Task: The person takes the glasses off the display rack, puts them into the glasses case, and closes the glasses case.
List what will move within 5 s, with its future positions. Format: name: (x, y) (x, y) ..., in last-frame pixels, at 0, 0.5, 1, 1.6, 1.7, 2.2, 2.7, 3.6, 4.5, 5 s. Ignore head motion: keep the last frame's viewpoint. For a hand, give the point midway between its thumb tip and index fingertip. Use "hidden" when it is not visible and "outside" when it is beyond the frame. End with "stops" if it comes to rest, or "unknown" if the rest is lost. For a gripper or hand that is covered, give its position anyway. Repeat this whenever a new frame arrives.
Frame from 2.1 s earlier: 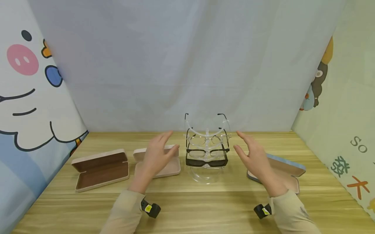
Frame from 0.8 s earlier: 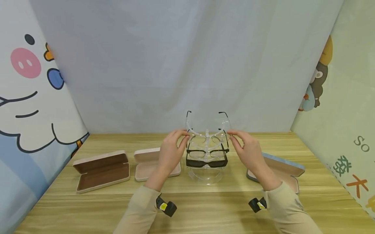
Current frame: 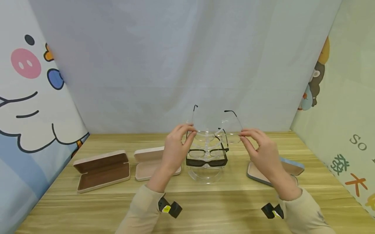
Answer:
thin metal-framed glasses: (218, 135) (223, 136) (226, 139) (236, 143) (238, 144) (247, 152) (258, 158) (267, 166) (271, 171) (272, 173)
left hand: (194, 131) (200, 133) (203, 134) (212, 138) (214, 140) (224, 145) (233, 151) (243, 156) (247, 162) (248, 163)
right hand: (235, 136) (240, 138) (244, 138) (251, 144) (252, 145) (262, 154) (271, 160) (279, 166) (283, 170) (284, 173)

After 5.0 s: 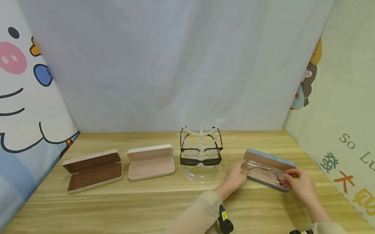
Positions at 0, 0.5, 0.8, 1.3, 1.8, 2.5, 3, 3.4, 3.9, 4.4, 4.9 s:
left hand: (242, 162) (242, 163) (241, 164) (242, 158) (244, 155) (244, 153) (242, 156) (242, 160) (241, 163) (241, 165) (226, 170)
right hand: (277, 171) (279, 173) (279, 173) (286, 163) (285, 159) (279, 167) (279, 170) (278, 173) (278, 178) (277, 175) (261, 161)

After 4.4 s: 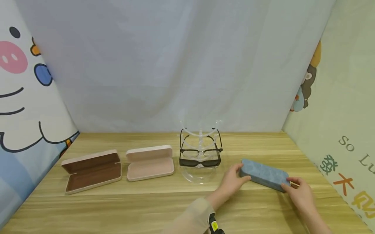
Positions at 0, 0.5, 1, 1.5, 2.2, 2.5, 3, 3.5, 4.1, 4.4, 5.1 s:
left hand: (241, 167) (225, 171) (202, 161) (182, 149) (181, 148) (181, 147) (178, 144) (177, 144) (177, 146) (176, 145) (172, 144)
right hand: (276, 176) (260, 163) (231, 153) (217, 147) (215, 148) (215, 146) (216, 145) (220, 145) (224, 146) (222, 146) (217, 145)

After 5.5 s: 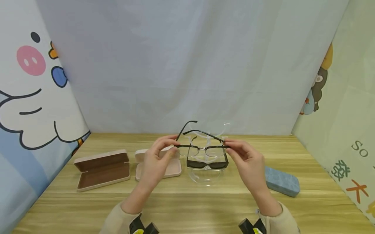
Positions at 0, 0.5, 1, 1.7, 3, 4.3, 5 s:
black half-rim glasses: (202, 150) (200, 149) (194, 148) (178, 154) (158, 159) (159, 167) (156, 167)
left hand: (177, 145) (176, 146) (171, 147) (156, 151) (140, 155) (142, 164) (142, 166)
right hand: (221, 146) (217, 145) (212, 145) (195, 151) (172, 157) (171, 163) (169, 164)

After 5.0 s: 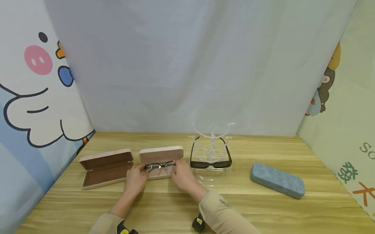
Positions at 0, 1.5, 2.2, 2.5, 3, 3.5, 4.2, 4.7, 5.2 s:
left hand: (146, 165) (144, 160) (143, 159) (143, 161) (146, 167) (150, 165) (175, 158) (189, 157) (189, 155)
right hand: (173, 164) (175, 155) (176, 159) (177, 160) (176, 168) (174, 165) (199, 160) (220, 156) (223, 153)

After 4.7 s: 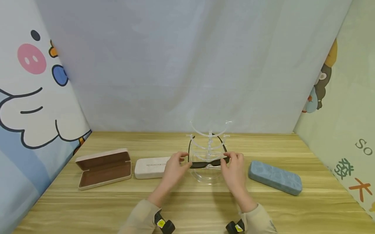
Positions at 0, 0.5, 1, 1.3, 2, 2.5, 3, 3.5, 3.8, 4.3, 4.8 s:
black sunglasses: (209, 163) (209, 163) (208, 163) (207, 163) (207, 157) (208, 150) stops
left hand: (187, 156) (187, 154) (187, 155) (186, 154) (183, 148) (182, 142) (181, 139) (180, 138) (181, 139) (181, 140) (183, 142)
right hand: (218, 154) (221, 151) (223, 153) (222, 154) (223, 152) (226, 149) (234, 145) (237, 141) (237, 141) (231, 146) (230, 148)

